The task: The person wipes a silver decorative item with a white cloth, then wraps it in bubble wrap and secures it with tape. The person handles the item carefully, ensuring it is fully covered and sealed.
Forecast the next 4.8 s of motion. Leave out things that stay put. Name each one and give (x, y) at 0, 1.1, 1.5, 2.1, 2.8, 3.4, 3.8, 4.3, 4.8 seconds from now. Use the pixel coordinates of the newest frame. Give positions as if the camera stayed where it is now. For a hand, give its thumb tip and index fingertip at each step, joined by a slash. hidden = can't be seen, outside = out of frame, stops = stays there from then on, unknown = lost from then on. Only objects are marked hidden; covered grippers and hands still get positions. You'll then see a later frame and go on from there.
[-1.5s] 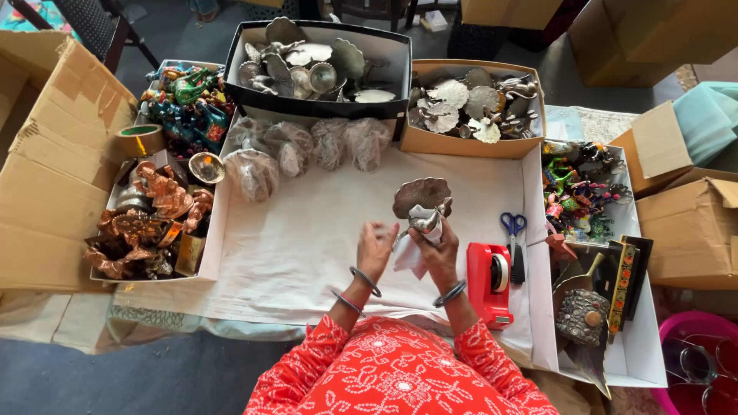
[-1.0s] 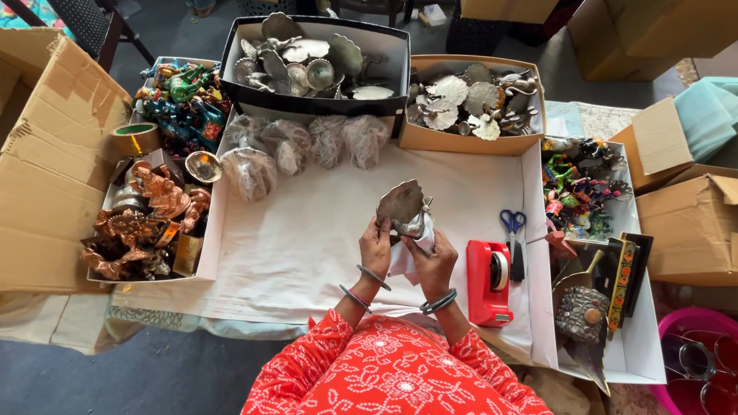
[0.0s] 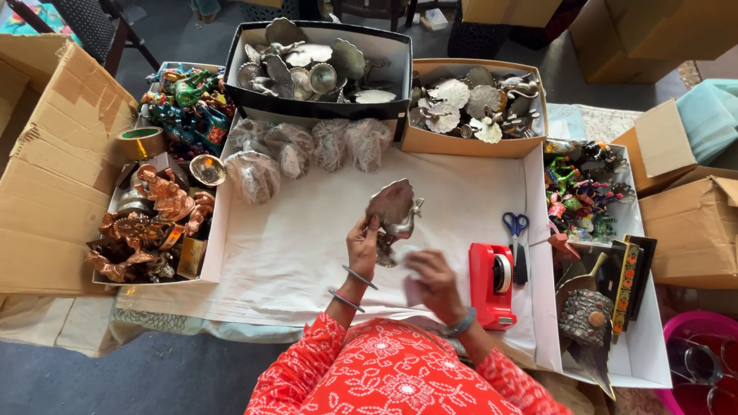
silver peacock figurine: (392, 217) (400, 227) (398, 220) (409, 229) (401, 249) (396, 237) (391, 222) stops
white cloth: (414, 277) (429, 240) (405, 248) (388, 248) (427, 226) (409, 237) (400, 244) (408, 248) (407, 240)
left hand: (377, 218)/(380, 207) (374, 215)/(396, 227) (361, 217)/(392, 223) (359, 218)/(393, 221) (390, 226)/(408, 244) (376, 223)/(396, 229) (378, 227)/(389, 239) (367, 223)/(376, 229) (372, 223)/(381, 231)
right hand: (413, 278)/(406, 263) (426, 248)/(420, 228) (410, 246)/(409, 224) (389, 269)/(388, 267) (431, 243)/(421, 225) (419, 233)/(416, 223) (409, 230)/(409, 224) (407, 253)/(413, 243) (415, 238)/(416, 216)

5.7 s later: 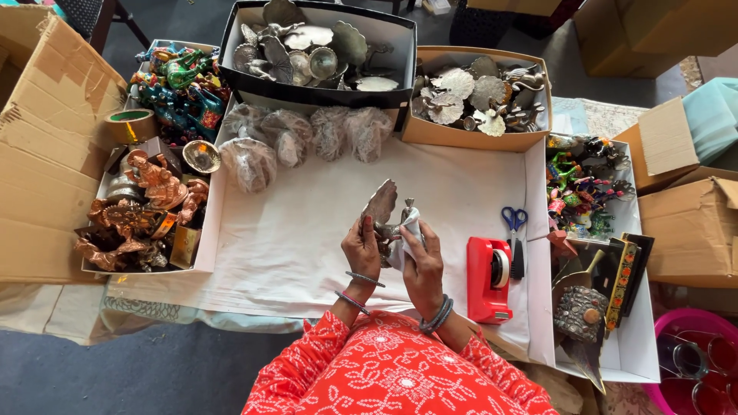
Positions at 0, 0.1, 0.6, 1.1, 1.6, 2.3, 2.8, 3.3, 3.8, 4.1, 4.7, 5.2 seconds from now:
silver peacock figurine: (385, 217) (385, 219) (398, 230) (385, 218) (390, 217) (384, 217) (386, 220) (389, 225) (387, 221) (394, 222) (395, 225) (400, 232)
white cloth: (406, 240) (407, 256) (415, 247) (416, 244) (405, 246) (389, 250) (410, 257) (404, 265) (413, 269) (413, 269) (414, 276) (442, 263)
left hand: (369, 218)/(377, 222) (369, 218)/(379, 223) (385, 219)/(397, 230) (371, 212)/(377, 211) (377, 218)/(372, 202) (365, 215)/(377, 215) (363, 214)/(376, 218) (369, 215)/(381, 217) (365, 213)/(377, 208) (373, 218)/(386, 217) (376, 218)/(387, 214) (390, 216)/(398, 229)
right hand: (408, 251)/(404, 228) (413, 253)/(409, 236) (424, 244)/(412, 223) (427, 257)/(422, 236) (389, 268)/(379, 251) (399, 262)/(388, 244) (409, 247)/(404, 236) (398, 254)/(387, 244) (421, 262)/(412, 252) (399, 247)/(400, 233) (406, 252)/(401, 236) (423, 250)/(423, 231)

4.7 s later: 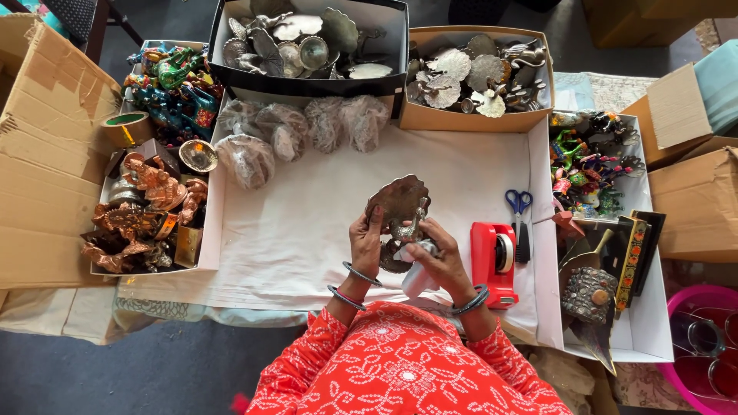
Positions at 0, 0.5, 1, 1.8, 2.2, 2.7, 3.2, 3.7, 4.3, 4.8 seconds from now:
silver peacock figurine: (398, 216) (405, 222) (382, 204) (397, 207) (395, 205) (416, 209) (397, 213) (398, 216) (389, 198) (380, 195)
white cloth: (420, 267) (449, 252) (427, 212) (432, 238) (416, 251) (429, 256) (454, 233) (430, 263) (386, 231) (381, 227)
left hand: (379, 209)/(390, 205) (393, 207)/(402, 219) (369, 203)/(382, 198) (365, 191)/(381, 188) (364, 193)/(380, 187) (374, 201)/(386, 206) (381, 206)/(392, 208) (380, 211)/(390, 207) (374, 218)/(385, 207) (372, 211)/(388, 206)
right hand: (410, 243)/(405, 227) (428, 240)/(427, 220) (410, 236)/(414, 209) (445, 226)/(435, 219) (421, 242)/(421, 231) (426, 242)/(427, 233) (452, 231)/(451, 221) (431, 240)/(417, 231) (387, 244)/(374, 221) (381, 233)/(367, 210)

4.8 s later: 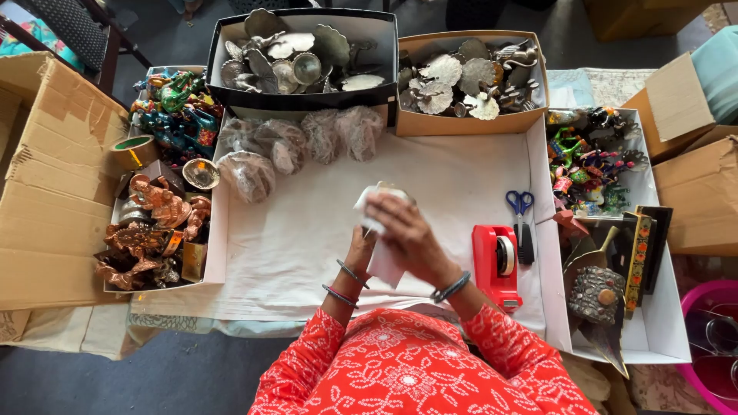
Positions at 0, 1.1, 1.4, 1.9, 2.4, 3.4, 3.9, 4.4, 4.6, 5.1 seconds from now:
silver peacock figurine: (382, 202) (383, 216) (383, 208) (399, 205) (437, 242) (414, 220) (395, 210) (391, 214) stops
white cloth: (379, 231) (392, 265) (399, 241) (411, 244) (413, 227) (437, 261) (417, 258) (414, 235) (406, 237) (411, 266)
left hand: (374, 218)/(391, 212) (366, 205)/(369, 212) (368, 206)/(371, 217) (389, 218)/(391, 213) (419, 250)/(423, 233) (396, 219)/(388, 195) (379, 210)/(392, 203) (380, 214)/(372, 197) (380, 217)/(369, 198) (370, 213)/(381, 206)
right hand: (380, 237)/(365, 214) (397, 263)/(391, 243) (389, 276)/(382, 261) (418, 231)/(420, 213) (422, 229)/(413, 225) (426, 226)/(421, 235) (419, 234)/(422, 220) (395, 257)/(391, 235) (385, 264)/(380, 244) (420, 244)/(416, 230)

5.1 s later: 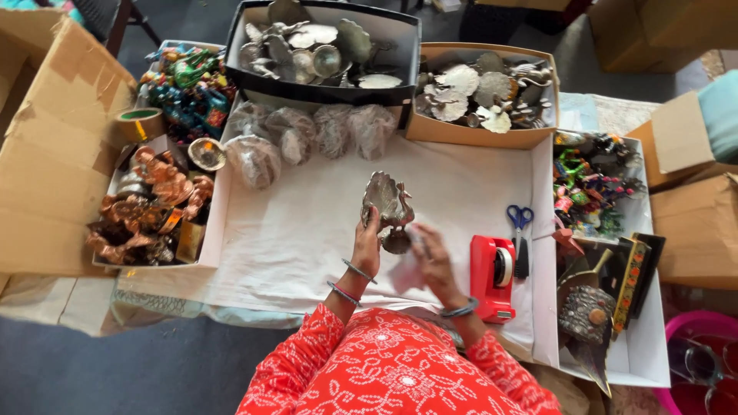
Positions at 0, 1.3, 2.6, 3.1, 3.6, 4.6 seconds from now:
silver peacock figurine: (387, 210) (380, 208) (423, 220) (413, 204) (404, 202) (428, 226)
white cloth: (408, 265) (424, 268) (417, 255) (426, 246) (438, 233) (422, 187)
left hand: (371, 209)/(382, 202) (365, 208)/(371, 199) (411, 235)/(407, 222) (402, 220)/(398, 208) (396, 219)/(385, 200) (409, 236)/(410, 220)
right hand: (419, 244)/(416, 229) (430, 261)/(426, 249) (419, 228)/(421, 217) (405, 248)/(408, 229) (436, 234)/(441, 211) (446, 192)/(424, 184)

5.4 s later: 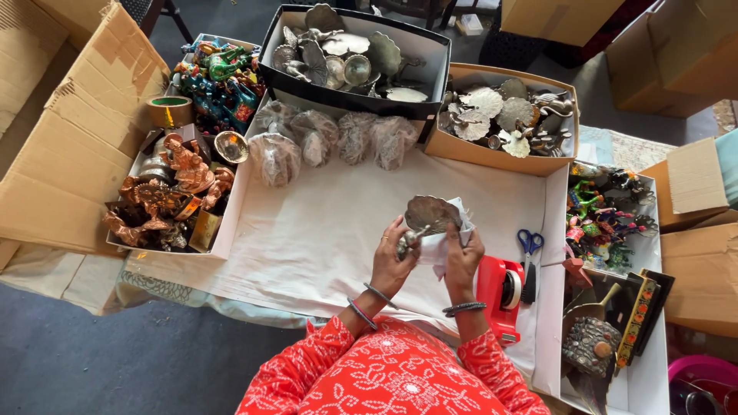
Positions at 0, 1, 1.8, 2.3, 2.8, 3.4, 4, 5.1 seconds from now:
silver peacock figurine: (427, 221) (421, 230) (396, 219) (407, 231) (408, 207) (405, 208) (379, 189) (379, 189)
white cloth: (447, 236) (442, 227) (471, 269) (436, 268) stops
left hand: (421, 247)/(409, 230) (427, 261)/(425, 238) (402, 253)/(402, 231) (403, 258)/(402, 233) (365, 256)/(362, 249) (369, 262)/(368, 258) (372, 262)/(373, 258) (387, 264)/(390, 265)
right hand: (453, 226)/(454, 224) (447, 218)/(460, 202) (476, 257)/(484, 248) (429, 229)/(423, 228) (427, 203)/(422, 203) (427, 201)/(423, 197) (454, 285)/(451, 285) (505, 414)/outside

